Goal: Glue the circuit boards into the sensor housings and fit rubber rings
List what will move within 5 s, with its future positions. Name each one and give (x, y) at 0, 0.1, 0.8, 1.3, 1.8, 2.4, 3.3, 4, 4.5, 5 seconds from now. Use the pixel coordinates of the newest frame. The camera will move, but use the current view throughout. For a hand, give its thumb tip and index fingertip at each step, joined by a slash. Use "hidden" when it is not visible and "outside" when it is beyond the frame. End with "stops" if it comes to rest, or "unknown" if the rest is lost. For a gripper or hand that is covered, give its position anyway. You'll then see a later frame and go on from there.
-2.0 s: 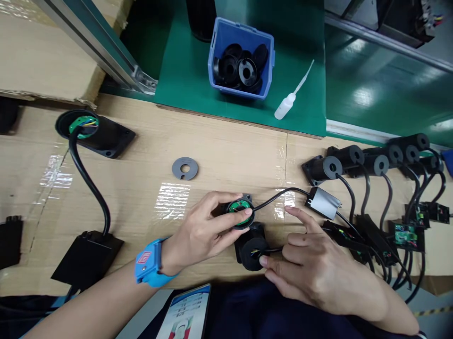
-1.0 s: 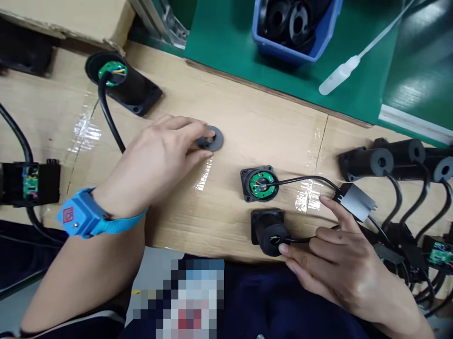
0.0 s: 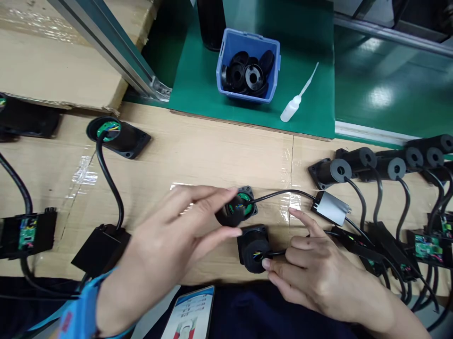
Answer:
black sensor housing with cable: (244, 202) (244, 202) (244, 203) (240, 203) (234, 205) (229, 199) (238, 202) stops
dark grey slotted rubber ring: (230, 211) (245, 211) (246, 205) (241, 202) (243, 216) (246, 213) (240, 208) (250, 212) stops
left hand: (235, 226)/(232, 189) (249, 229)/(251, 191) (249, 219)/(251, 188) (243, 218)/(251, 195) (238, 205)/(257, 201) (238, 204)/(251, 196) (239, 205)/(248, 179) (244, 219)/(261, 214) (242, 219)/(260, 215) (244, 219)/(257, 214)
right hand: (273, 271)/(269, 267) (273, 271)/(269, 267) (262, 258)/(257, 214) (256, 231)/(251, 209) (257, 221)/(256, 213) (261, 220)/(259, 214) (260, 221)/(255, 211) (263, 222)/(257, 213) (271, 300)/(274, 280) (265, 282)/(265, 276)

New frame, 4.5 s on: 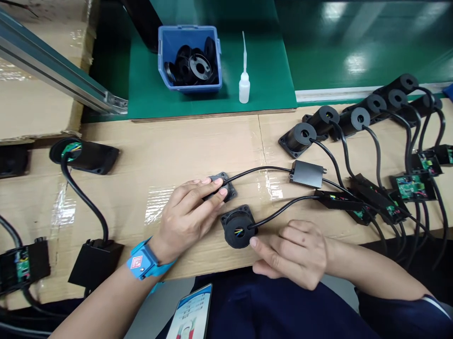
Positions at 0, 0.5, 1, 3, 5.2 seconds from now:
black sensor housing with cable: (222, 187) (222, 187) (219, 188) (219, 189) (296, 120)
black sensor housing with cable: (239, 226) (238, 225) (238, 226) (287, 143) (287, 143)
left hand: (218, 202)/(229, 192) (218, 201)/(227, 192) (223, 202)/(215, 194) (215, 207)/(226, 188) outside
right hand: (254, 266)/(254, 247) (249, 253)/(250, 249) (249, 258)/(249, 250) unknown

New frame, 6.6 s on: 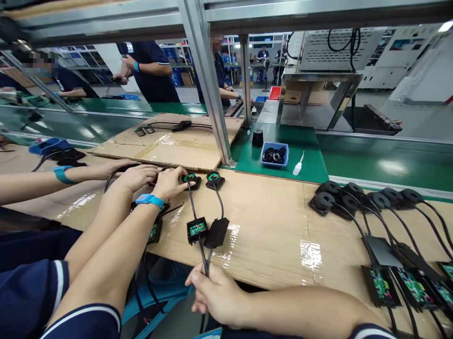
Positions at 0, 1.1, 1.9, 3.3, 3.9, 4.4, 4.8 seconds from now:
black sensor housing with cable: (190, 181) (276, 217) (276, 217) (276, 217) (276, 217) (271, 222) (270, 227)
dark grey slotted rubber ring: hidden hidden hidden (233, 186) (246, 212) stops
white glue bottle with long nozzle: (297, 169) (297, 169) (297, 169) (347, 225) (334, 215) (328, 202) (323, 209)
left hand: (194, 180)/(188, 171) (279, 206)/(279, 190) (282, 158)/(277, 156) (245, 188)/(235, 191) (278, 231)/(272, 206) (275, 225)/(275, 205) (273, 230)/(272, 214)
right hand: (188, 266)/(190, 281) (380, 315)/(366, 295) (309, 175)/(311, 167) (343, 223)/(332, 227) (341, 206)/(329, 211) (322, 196)/(326, 203) (314, 203)/(317, 209)

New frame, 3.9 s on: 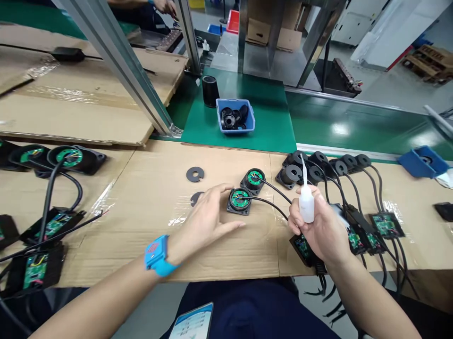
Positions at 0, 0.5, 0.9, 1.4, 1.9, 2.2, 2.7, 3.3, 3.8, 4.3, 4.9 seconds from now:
black sensor housing with cable: (239, 201) (233, 211) (231, 218) (232, 222) (232, 222) (232, 222) (230, 221) (244, 222) stops
white glue bottle with long nozzle: (306, 203) (302, 188) (296, 198) (287, 207) (286, 207) (285, 208) (286, 207) (280, 195) (274, 200) (275, 197) (304, 173)
left hand: (241, 221)/(233, 192) (238, 215)/(236, 193) (235, 222)/(231, 207) (236, 224)/(227, 226) (236, 224)/(226, 227) (235, 224)/(226, 227) (240, 225)/(228, 216) (243, 233)/(232, 212) (243, 236)/(234, 213) (244, 237)/(232, 215) (259, 189)/(256, 167)
right hand: (316, 192)/(301, 197) (295, 180)/(297, 185) (284, 190)/(286, 195) (271, 205)/(274, 202) (270, 206)/(274, 203) (269, 207)/(273, 203) (269, 206)/(274, 201) (267, 188)/(275, 196) (258, 196)/(270, 202) (263, 190)/(272, 198) (300, 156)/(306, 175)

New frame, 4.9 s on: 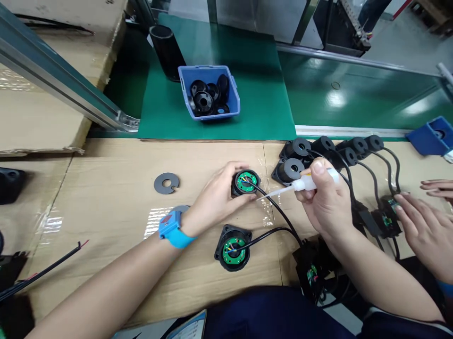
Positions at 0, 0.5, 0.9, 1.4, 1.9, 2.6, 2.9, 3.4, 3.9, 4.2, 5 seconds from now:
black sensor housing with cable: (246, 184) (232, 197) (232, 201) (232, 203) (235, 203) (236, 203) (237, 203) (237, 203) (245, 209) (247, 208) (243, 200)
white glue bottle with long nozzle: (316, 180) (305, 186) (299, 201) (297, 210) (305, 194) (302, 194) (299, 189) (314, 180) (299, 185) (290, 188) (305, 156)
left hand: (254, 197)/(248, 168) (232, 200)/(238, 182) (230, 203)/(239, 181) (233, 205)/(240, 182) (233, 206)/(241, 188) (235, 205)/(242, 186) (236, 208)/(242, 187) (235, 204)/(243, 187) (255, 223)/(255, 191) (256, 223)/(255, 191) (242, 213)/(242, 178)
right hand: (313, 161)/(318, 181) (301, 174)/(303, 186) (280, 200)/(288, 197) (278, 213)/(285, 200) (291, 189)/(297, 189) (285, 190)/(292, 191) (285, 181)/(291, 191) (312, 165)/(311, 182) (292, 174)/(295, 185) (280, 180)/(286, 189) (307, 150)/(298, 149)

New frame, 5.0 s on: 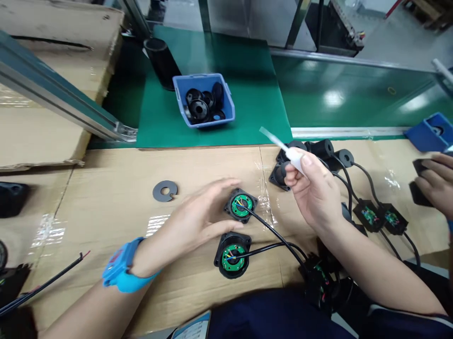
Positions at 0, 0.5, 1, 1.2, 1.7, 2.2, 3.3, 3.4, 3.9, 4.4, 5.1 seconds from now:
black sensor housing with cable: (233, 255) (233, 255) (233, 255) (233, 255) (234, 249) stops
dark grey slotted rubber ring: (179, 224) (178, 226) (168, 239) (202, 257) (214, 258) (223, 267) (234, 249) stops
white glue bottle with long nozzle: (299, 159) (247, 124) (244, 126) stops
left hand: (238, 219)/(237, 183) (179, 237)/(177, 228) (178, 254)/(172, 245) (217, 292)/(199, 267) (226, 277)/(217, 269) (228, 288)/(223, 247) (243, 264)/(236, 235) (238, 263)/(236, 237) (232, 271)/(237, 242) (224, 251)/(232, 226) (237, 221)/(239, 196)
right hand: (300, 154)/(292, 153) (242, 132)/(243, 116) (274, 262)/(270, 252) (270, 251)/(259, 249) (269, 248)/(256, 246) (271, 242)/(252, 238) unknown

